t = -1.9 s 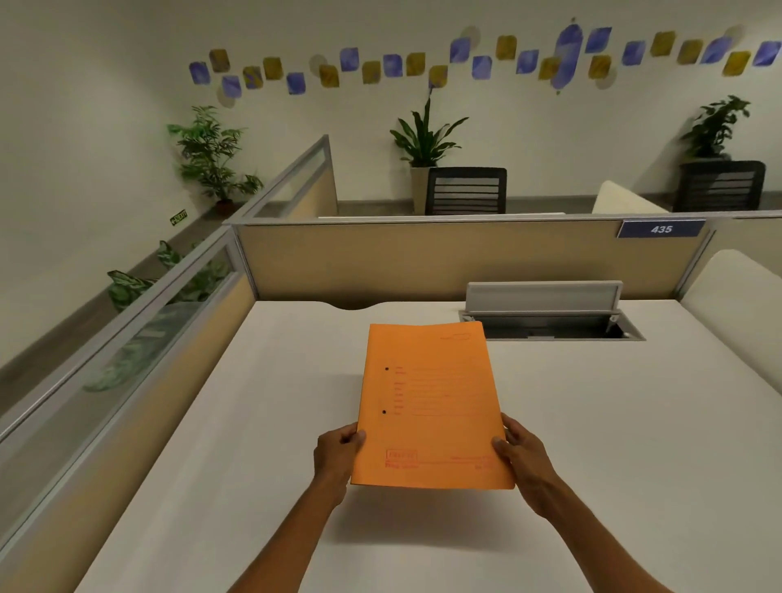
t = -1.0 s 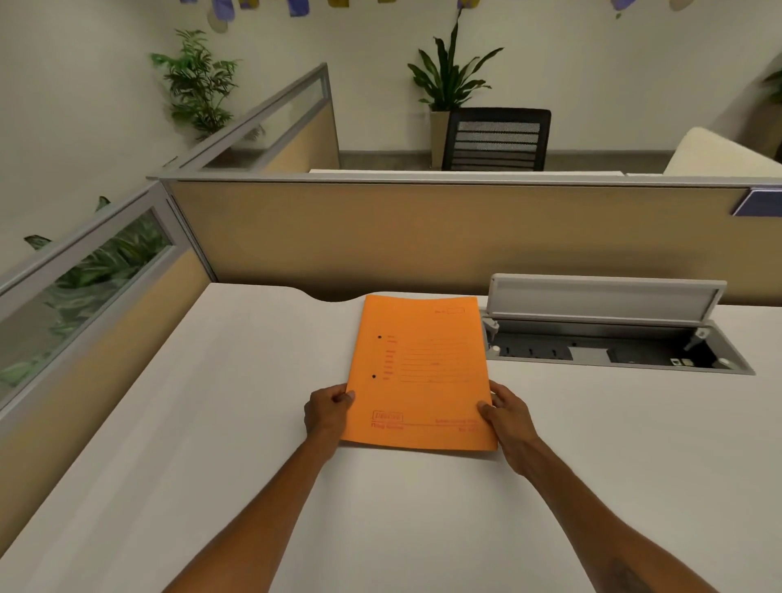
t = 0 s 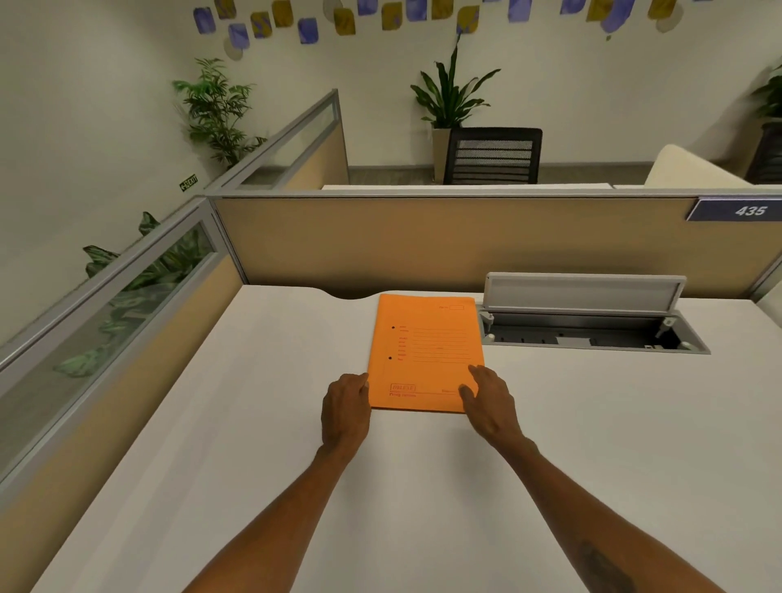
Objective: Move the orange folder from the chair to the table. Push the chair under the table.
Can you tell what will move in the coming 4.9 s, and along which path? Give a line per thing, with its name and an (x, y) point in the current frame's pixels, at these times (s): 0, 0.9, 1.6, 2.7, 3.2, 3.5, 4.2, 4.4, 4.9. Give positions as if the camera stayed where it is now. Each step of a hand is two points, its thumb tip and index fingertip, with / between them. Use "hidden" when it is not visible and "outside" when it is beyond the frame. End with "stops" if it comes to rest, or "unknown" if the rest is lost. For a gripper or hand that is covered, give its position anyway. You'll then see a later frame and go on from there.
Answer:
left hand: (363, 383)/(362, 377) outside/(332, 556) outside unknown
right hand: (464, 387)/(470, 372) outside/(489, 555) outside unknown

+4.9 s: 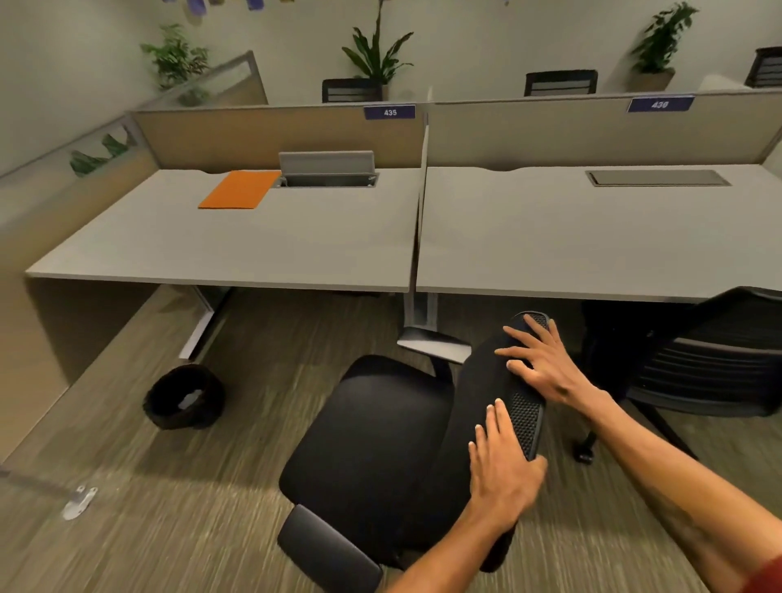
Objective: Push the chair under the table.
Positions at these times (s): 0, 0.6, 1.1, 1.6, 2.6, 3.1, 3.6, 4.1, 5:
black mesh-back office chair: (409, 446) (355, 447) (279, 460) (184, 475) (39, 490) (55, 445) (98, 392) (67, 401) (46, 385)
left hand: (540, 457)/(496, 399) (471, 453)/(438, 397) (367, 461)/(347, 405) (256, 484)/(262, 420) outside/(38, 481) (16, 481)/(56, 434) (50, 425)/(89, 396) (5, 436)/(51, 409) outside/(31, 383)
right hand: (508, 358)/(495, 353) (455, 361)/(443, 344) (363, 370)/(365, 359) (287, 383)/(306, 382) (64, 522)/(139, 475) (74, 472)/(145, 438) (93, 413)/(155, 395) (52, 434)/(119, 420) (46, 410)/(127, 392)

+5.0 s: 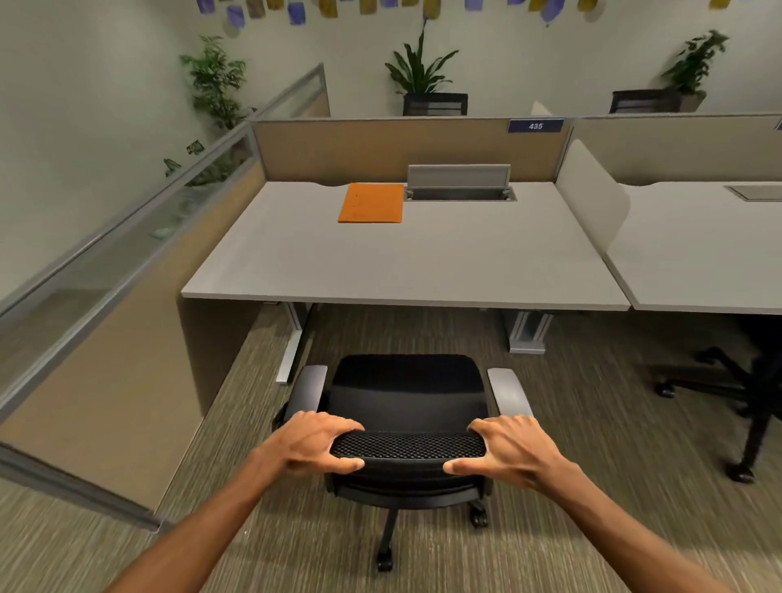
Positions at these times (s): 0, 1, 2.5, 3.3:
black mesh-back office chair: (406, 430) (402, 362) (416, 315) (417, 307)
left hand: (364, 457)/(365, 427) (373, 376)/(361, 360) (395, 299)/(382, 297) (399, 285)/(390, 282)
right hand: (449, 462)/(481, 435) (439, 383)/(474, 377) (446, 303)/(480, 305) (450, 290)/(464, 281)

